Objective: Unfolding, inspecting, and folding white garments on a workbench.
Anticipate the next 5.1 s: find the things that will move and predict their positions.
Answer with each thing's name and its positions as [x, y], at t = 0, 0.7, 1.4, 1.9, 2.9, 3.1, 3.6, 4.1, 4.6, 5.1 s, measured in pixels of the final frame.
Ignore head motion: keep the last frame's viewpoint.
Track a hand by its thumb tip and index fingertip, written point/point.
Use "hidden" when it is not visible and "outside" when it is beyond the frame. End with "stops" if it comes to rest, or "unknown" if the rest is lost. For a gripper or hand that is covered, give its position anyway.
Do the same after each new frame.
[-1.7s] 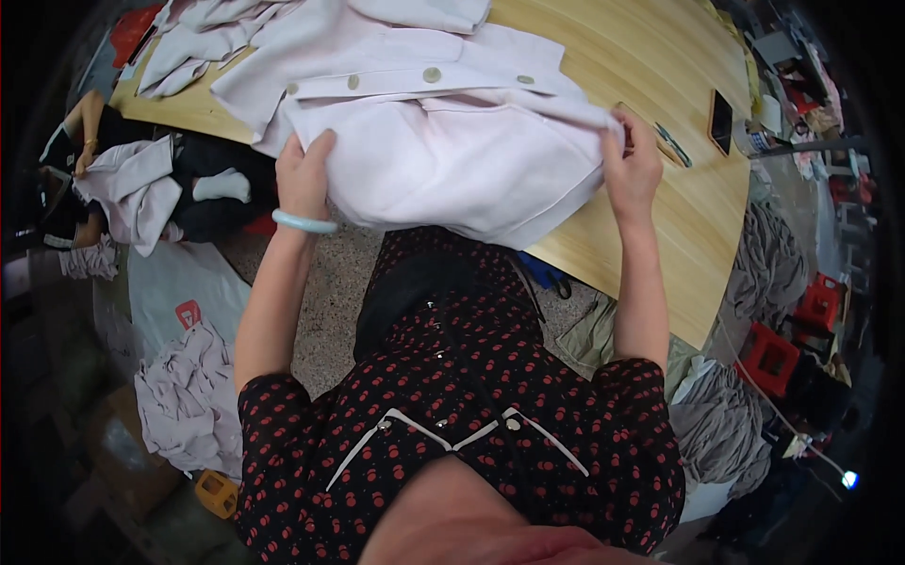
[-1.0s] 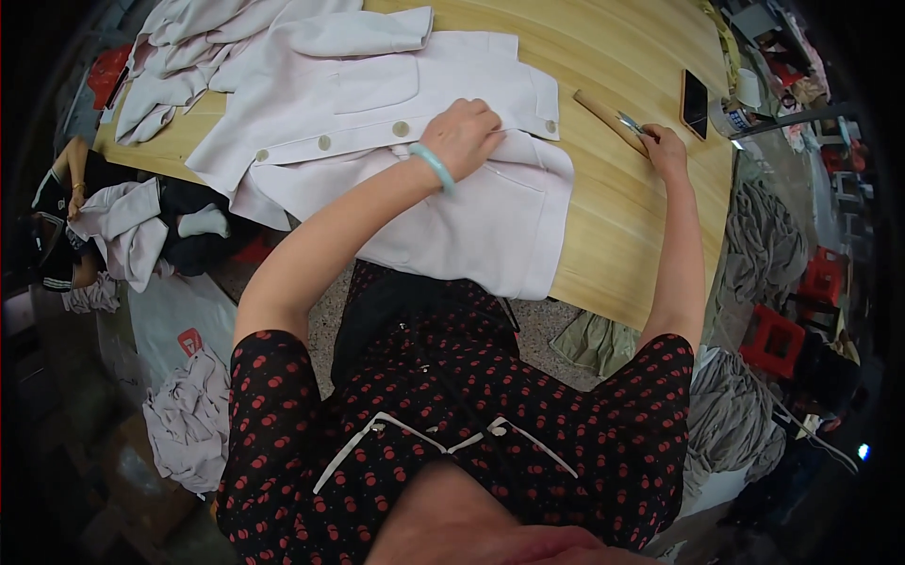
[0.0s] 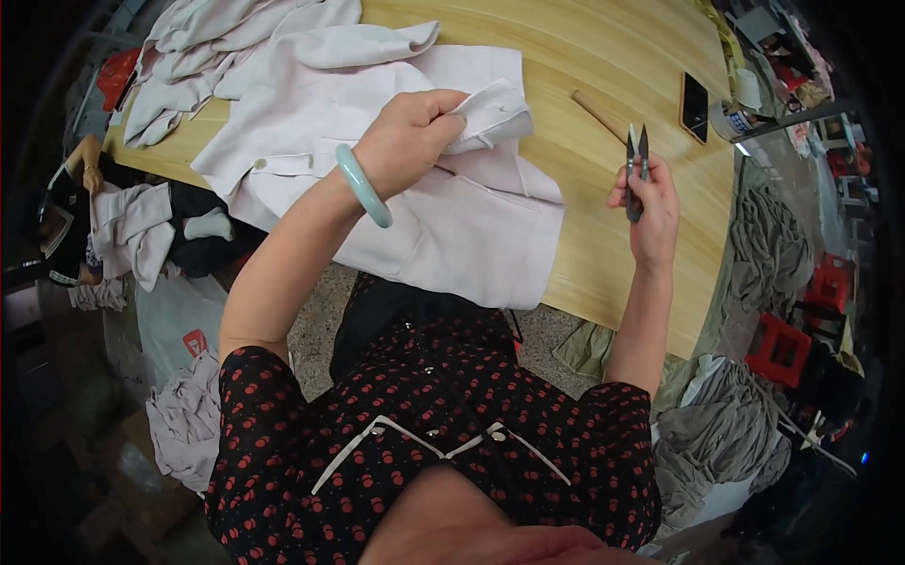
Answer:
pale pink-white buttoned jacket: [382, 169] [385, 190] [399, 176] [396, 178] [367, 176] [368, 181] [371, 183] [368, 171] [368, 171] [375, 184]
metal thread snips: [636, 169] [528, 166] [543, 152] [552, 145] [476, 146] [467, 150] [473, 153] [467, 108] [505, 44] [424, 134]
left hand: [463, 121]/[486, 117] [489, 147]/[489, 154] [496, 132]/[500, 143] [501, 138]/[500, 143] [421, 134]/[427, 141] [422, 138]/[429, 145] [428, 143]/[436, 151] [370, 156]/[366, 137] [377, 130]/[392, 120] [389, 136]/[408, 131]
right hand: [636, 171]/[628, 158] [526, 177]/[535, 140] [538, 162]/[543, 133] [537, 151]/[551, 114] [478, 155]/[486, 124] [467, 162]/[473, 133] [470, 163]/[474, 141] [458, 124]/[461, 89] [496, 52]/[509, 23] [427, 147]/[432, 119]

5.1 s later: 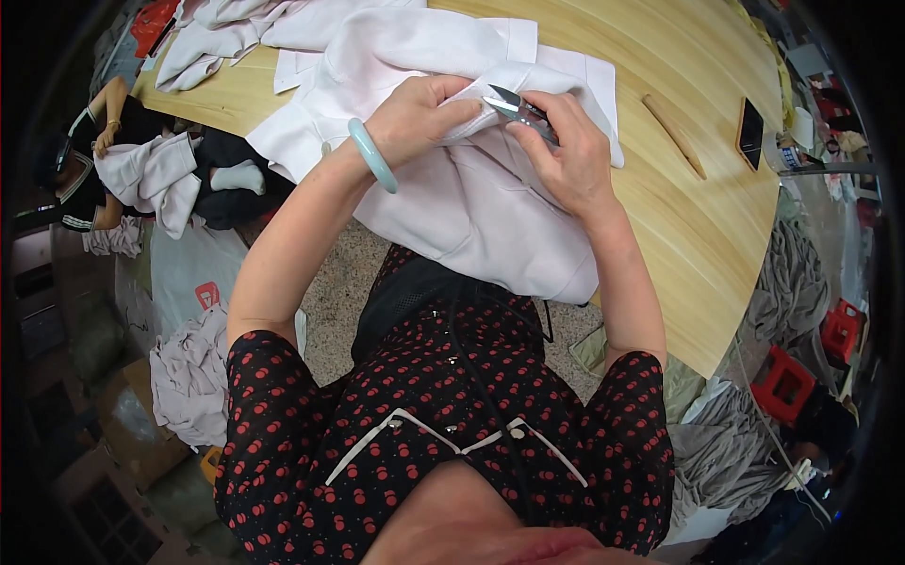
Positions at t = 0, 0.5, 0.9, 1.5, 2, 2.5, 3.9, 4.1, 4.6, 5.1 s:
pale pink-white buttoned jacket: [452, 155] [452, 157] [442, 157] [422, 142] [421, 154] [421, 157] [396, 153] [393, 145] [383, 153] [396, 146]
metal thread snips: [520, 113] [521, 114] [510, 99] [529, 26] [429, 97] [432, 102] [401, 17] [356, 44] [316, 105] [324, 111]
left hand: [477, 107]/[494, 105] [476, 102]/[491, 106] [480, 103]/[493, 109] [396, 97]/[412, 83] [398, 98]/[411, 97] [398, 99]/[418, 97] [297, 120]/[308, 112] [307, 103]/[320, 103] [306, 102]/[322, 107] [319, 108]/[334, 111]
right hand: [516, 126]/[526, 99] [516, 122]/[523, 101] [504, 107]/[513, 64] [518, 43]/[524, 9] [437, 113]/[443, 82] [441, 113]/[442, 88] [410, 30]/[419, 12] [375, 54]/[389, 17] [343, 115]/[343, 85] [348, 115]/[349, 92]

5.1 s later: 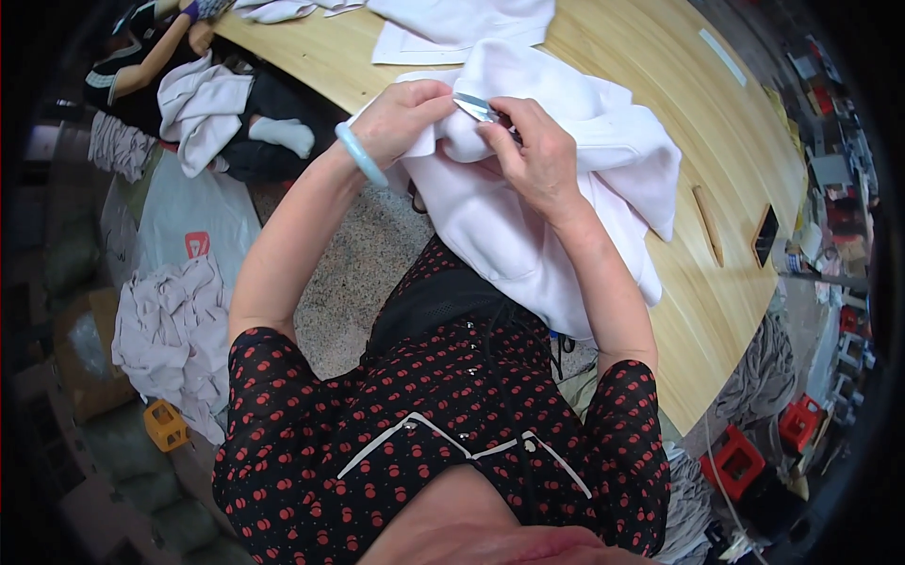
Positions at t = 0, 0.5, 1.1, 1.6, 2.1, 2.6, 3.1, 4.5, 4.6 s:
pale pink-white buttoned jacket: [516, 169] [536, 166] [525, 180] [537, 174] [515, 182] [531, 187] [524, 190] [542, 167] [544, 165]
metal thread snips: [485, 114] [687, 249] [688, 260] [688, 269] stops
left hand: [458, 104]/[464, 112] [373, 48]/[385, 30] [356, 95]/[370, 81] outside [488, 189]/[506, 161] [545, 322]/[564, 316] [558, 328]/[562, 320] [616, 211]/[607, 198] [627, 205]/[619, 191]
right hand: [489, 125]/[496, 104] [684, 251]/[694, 245] [618, 180]/[608, 155] [764, 173]/[776, 160] [594, 263]/[608, 235] [624, 323]/[639, 304] [598, 356]/[589, 337] [645, 269]/[648, 258] [647, 263]/[650, 252]

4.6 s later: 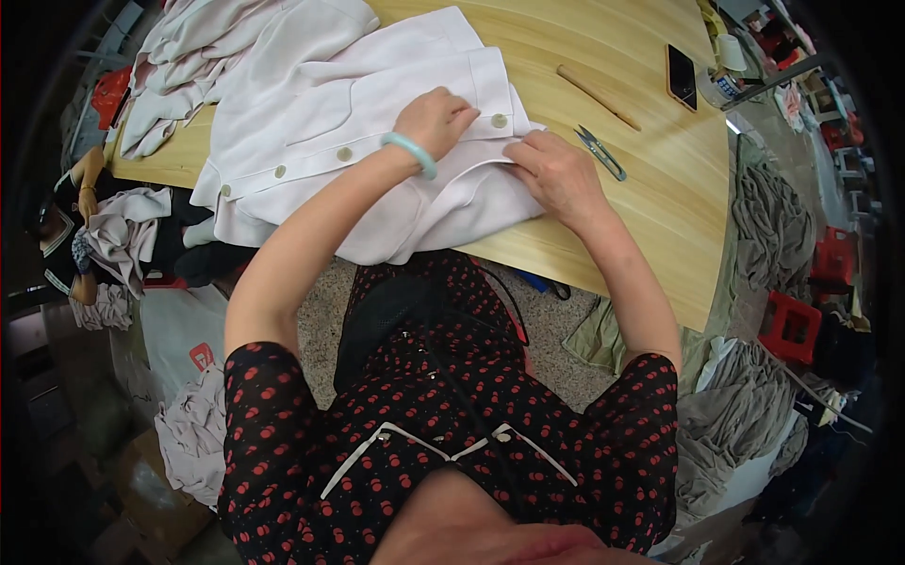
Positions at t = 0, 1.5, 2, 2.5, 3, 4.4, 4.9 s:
pale pink-white buttoned jacket: [361, 141] [354, 132] [365, 121] [363, 114] [361, 116] [360, 135] [357, 134]
left hand: [474, 126]/[464, 118] [484, 123]/[477, 113] [487, 107]/[479, 117] [491, 127]/[477, 124] [488, 133]/[482, 123] [480, 126]/[482, 120] [480, 120]/[480, 117]
right hand: [521, 169]/[517, 156] [507, 136]/[503, 128] [504, 127]/[504, 119] [508, 134]/[504, 120] [503, 135]/[502, 126] [514, 129]/[506, 120] [511, 128]/[505, 120]

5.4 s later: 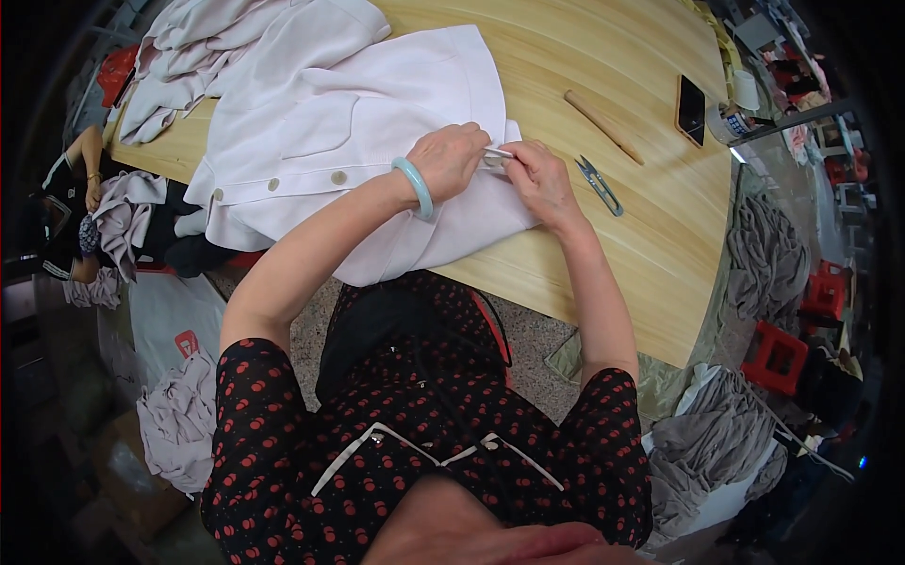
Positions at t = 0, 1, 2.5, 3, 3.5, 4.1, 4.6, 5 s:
pale pink-white buttoned jacket: [353, 153] [340, 161] [325, 154] [337, 152] [331, 156] [341, 154] [354, 155] [353, 147]
left hand: [478, 151]/[477, 146] [471, 163]/[481, 129] [247, 199]/[245, 186] [269, 182]/[264, 180] [193, 168]/[197, 169] [323, 133]/[323, 119] [402, 121]/[403, 107] [401, 100]/[400, 96]
right hand: [509, 159]/[505, 148] [495, 141]/[490, 141] [550, 77]/[546, 81] [541, 82]/[538, 89] [585, 40]/[577, 45] [446, 120]/[444, 102] [436, 133]/[426, 124] [437, 134]/[437, 126]

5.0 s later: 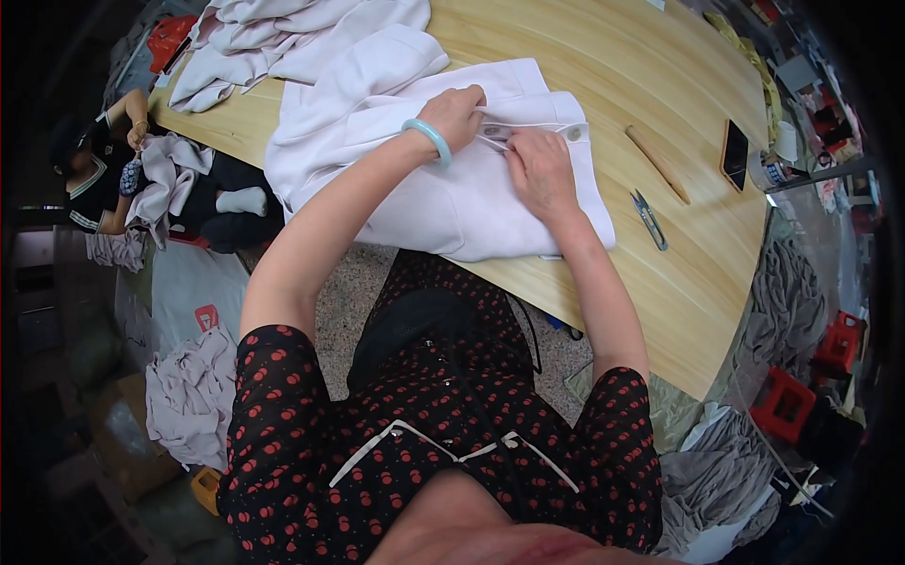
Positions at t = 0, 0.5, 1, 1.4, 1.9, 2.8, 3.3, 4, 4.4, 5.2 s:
pale pink-white buttoned jacket: [428, 153] [417, 154] [436, 145] [433, 149] [413, 153] [393, 158] [395, 163] [398, 163] [407, 168] [416, 159]
left hand: [479, 115]/[477, 110] [485, 142]/[481, 134] [493, 124]/[481, 125] [496, 132]/[481, 129] [493, 131]/[478, 131] [500, 133]/[493, 133] [507, 151]/[491, 145] [506, 147]/[497, 141] [488, 148]/[485, 147] [483, 149]/[480, 144]

